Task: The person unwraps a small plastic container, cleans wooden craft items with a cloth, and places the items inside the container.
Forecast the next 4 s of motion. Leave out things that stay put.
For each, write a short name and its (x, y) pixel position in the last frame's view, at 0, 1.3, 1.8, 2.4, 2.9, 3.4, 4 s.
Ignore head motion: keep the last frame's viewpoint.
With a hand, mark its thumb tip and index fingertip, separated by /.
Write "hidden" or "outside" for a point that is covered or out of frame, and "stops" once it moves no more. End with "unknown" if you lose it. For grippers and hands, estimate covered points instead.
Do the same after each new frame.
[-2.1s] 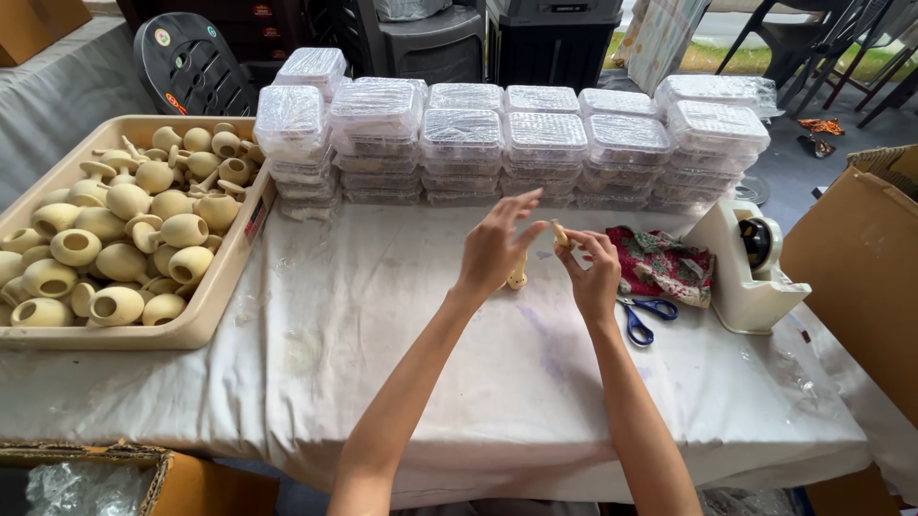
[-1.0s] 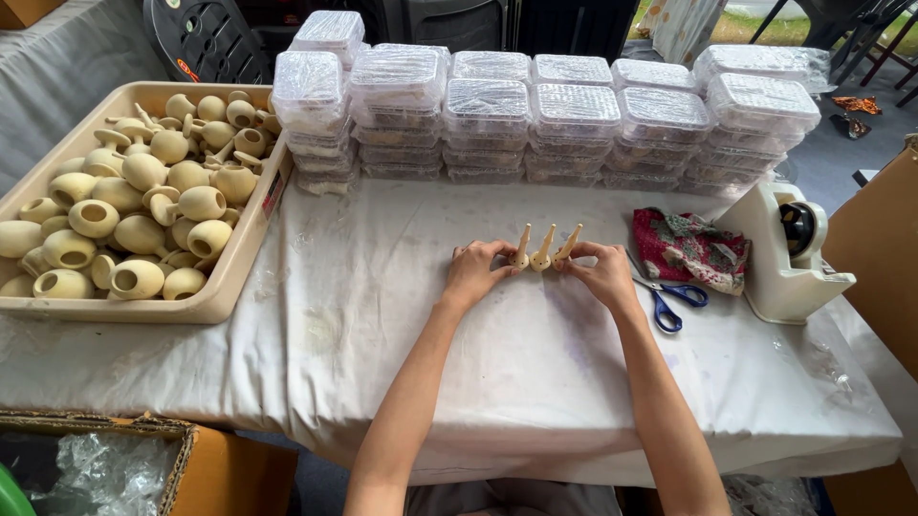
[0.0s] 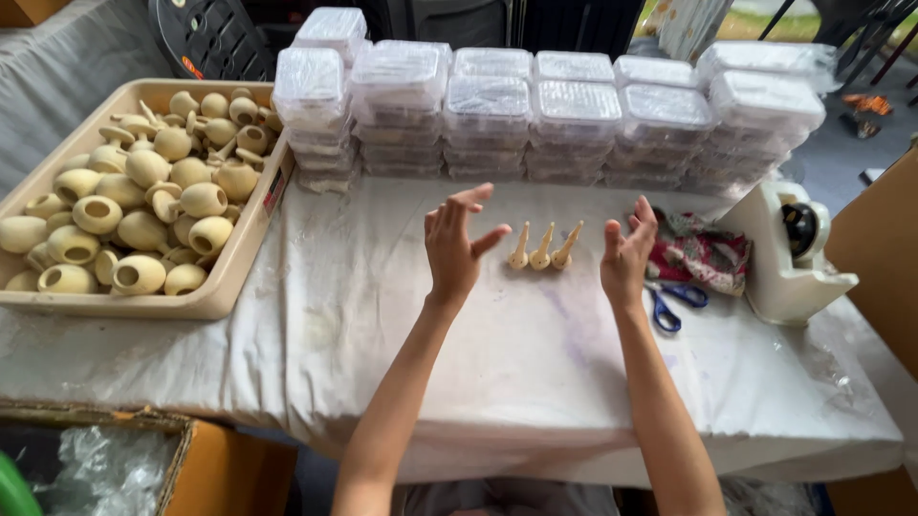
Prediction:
green plastic basin: (14, 490) hidden hidden outside (31, 139) (5, 148) (23, 161)
right hand: (601, 228)/(633, 200) (673, 218)/(687, 216) (670, 220)/(683, 218) (660, 218)/(672, 217) (652, 218)/(664, 215) (644, 216)/(658, 213) (632, 219)/(655, 213)

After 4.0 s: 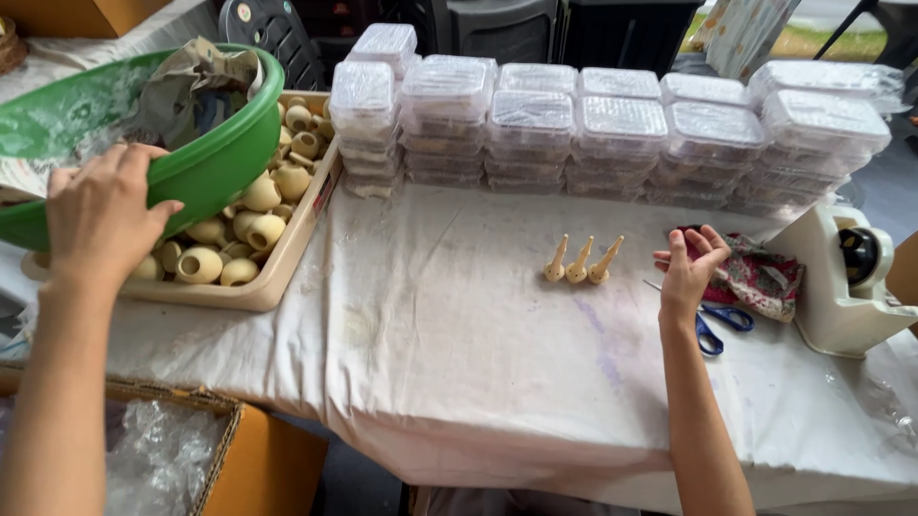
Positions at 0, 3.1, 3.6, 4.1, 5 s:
green plastic basin: (129, 151) (157, 153) stops
clear plastic container with hinged lid: hidden hidden (46, 299) (514, 258) (588, 238)
right hand: (678, 234)/(701, 229) (657, 246)/(691, 233) (655, 242)/(689, 230) (656, 237)/(658, 230) (641, 249)/(631, 234)

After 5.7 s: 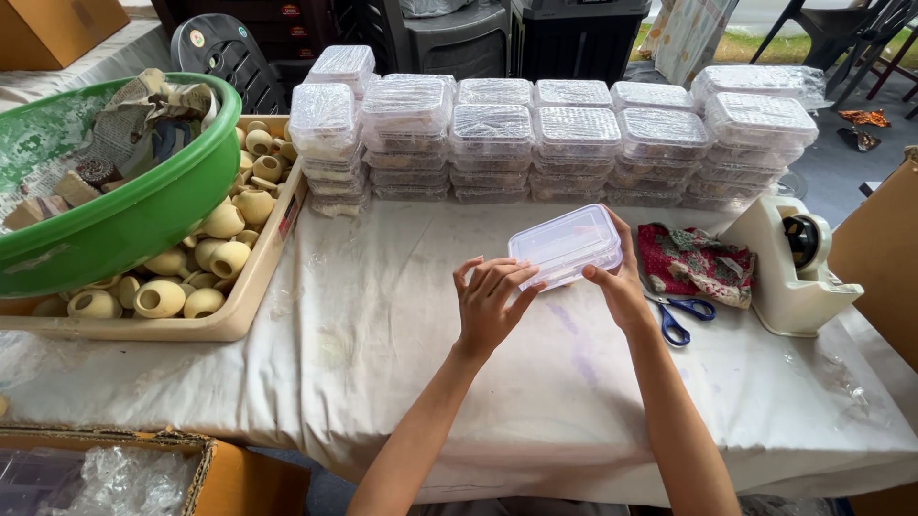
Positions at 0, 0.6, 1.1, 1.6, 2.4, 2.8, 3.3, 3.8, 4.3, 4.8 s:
clear plastic container with hinged lid: (565, 248) (566, 252) (561, 274) (564, 273) (571, 264) stops
left hand: (543, 283)/(533, 271) (542, 285)/(522, 276) (555, 302)/(536, 284) (551, 293)/(533, 284) (546, 286)/(530, 272) (541, 280)/(531, 261) (539, 277)/(531, 259) (544, 289)/(537, 272) (534, 284)/(533, 261) (531, 282)/(529, 262)
right hand: (584, 273)/(602, 211) (583, 279)/(600, 214) (577, 296)/(584, 227) (551, 295)/(591, 226) (538, 289)/(610, 237) (538, 282)/(618, 242) (538, 279)/(620, 246) (544, 289)/(626, 246) (539, 288)/(616, 243) (539, 282)/(616, 245)

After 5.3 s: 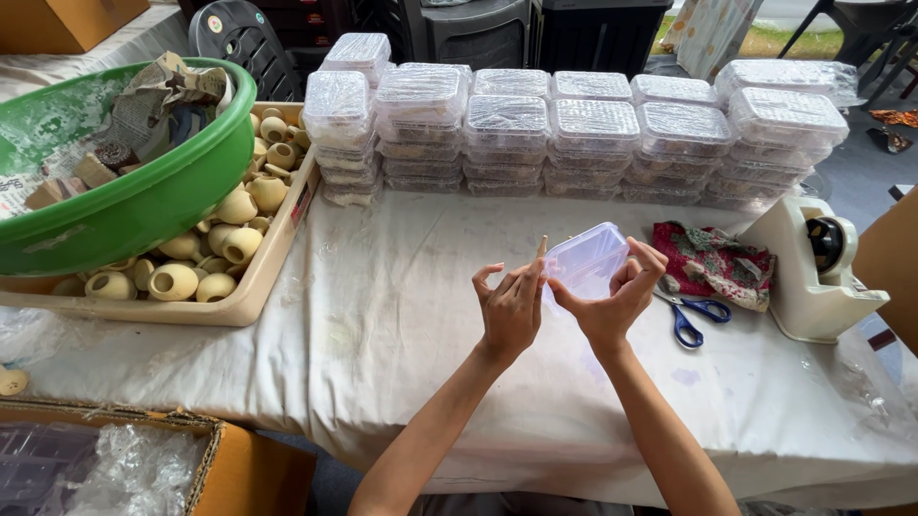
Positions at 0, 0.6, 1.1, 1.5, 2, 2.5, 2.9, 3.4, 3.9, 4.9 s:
clear plastic container with hinged lid: (585, 265) (584, 264) (580, 263) (586, 273) (587, 266) (573, 253) (520, 234) (524, 239) (525, 239) (532, 238)
red patterned cloth: (714, 265) (714, 265) (714, 265) (714, 265) (714, 265) (714, 265) (714, 265) (683, 242) (695, 224) (545, 306)
left hand: (541, 276)/(541, 257) (545, 280)/(543, 259) (521, 260)/(527, 249) (496, 243)/(501, 248) (469, 241)/(500, 237) (526, 256)/(535, 233) (482, 244)/(505, 232) (487, 246)/(510, 237) (489, 246)/(510, 236) (491, 259)/(510, 259)
right hand: (552, 274)/(632, 243) (549, 278)/(629, 247) (576, 286)/(632, 228) (664, 267)/(613, 221) (691, 244)/(606, 224) (640, 242)/(599, 217) (657, 243)/(660, 223) (686, 265)/(694, 246) (673, 234)/(748, 221) (519, 313)/(514, 287)

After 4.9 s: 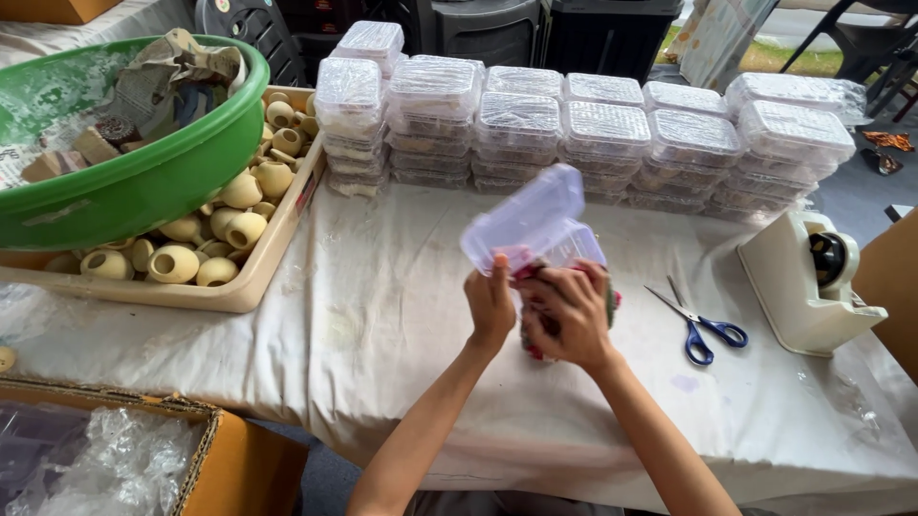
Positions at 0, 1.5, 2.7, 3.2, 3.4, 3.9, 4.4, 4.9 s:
wooden spindle with round head: (592, 269) (592, 269) (592, 269) (592, 269) (592, 269) (589, 267) (588, 268) (637, 236)
clear plastic container with hinged lid: (542, 238) (538, 245) (521, 231) (478, 221) (473, 219) (478, 222) (480, 224) (521, 250)
red patterned cloth: (564, 304) (542, 348) (581, 295) (706, 270) (710, 285) stops
left hand: (501, 257)/(518, 258) (503, 259)/(518, 264) (483, 247)/(508, 251) (439, 233)/(468, 229) (436, 232)/(465, 228) (440, 232)/(467, 230) (442, 232)/(470, 232) (476, 231)/(502, 249)
right hand: (526, 312)/(523, 285) (525, 321)/(514, 305) (603, 278)/(596, 255) (725, 272)/(756, 240) (650, 263)/(663, 229) (585, 281)/(602, 264) (577, 282)/(593, 271) (632, 249)/(641, 234)

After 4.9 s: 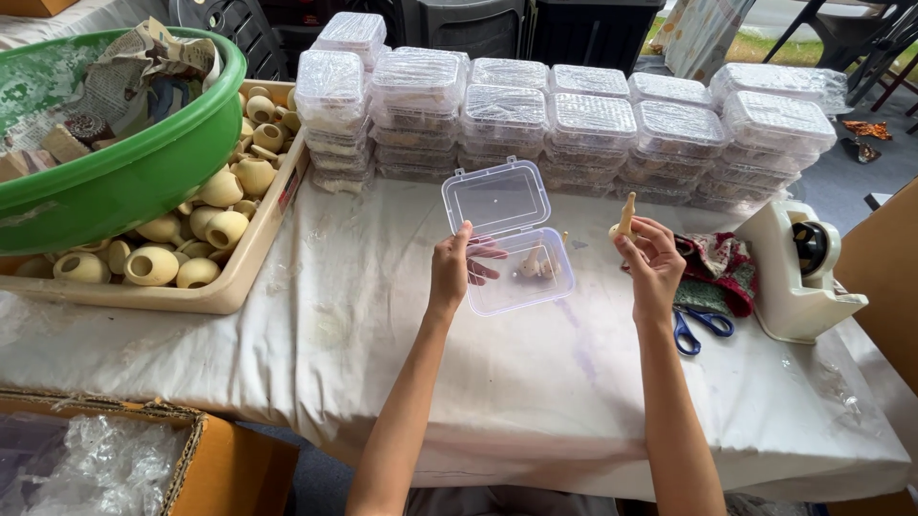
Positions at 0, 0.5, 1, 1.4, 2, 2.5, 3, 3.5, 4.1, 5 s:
wooden spindle with round head: (624, 224) (527, 281) (524, 303) (521, 290) (523, 291) (523, 297) (523, 305) stops
wooden spindle with round head: (551, 262) (551, 262) (551, 262) (551, 262) (562, 253) (587, 244) (538, 269) (522, 283) (587, 242) (566, 264)
right hand: (620, 237)/(629, 222) (536, 293)/(543, 269) (532, 301)/(536, 284) (597, 257)/(609, 225) (558, 273)/(568, 252) (570, 253)/(573, 240) (539, 278)/(547, 257) (524, 287)/(530, 265) (588, 246)/(624, 231) (572, 258)/(584, 238)

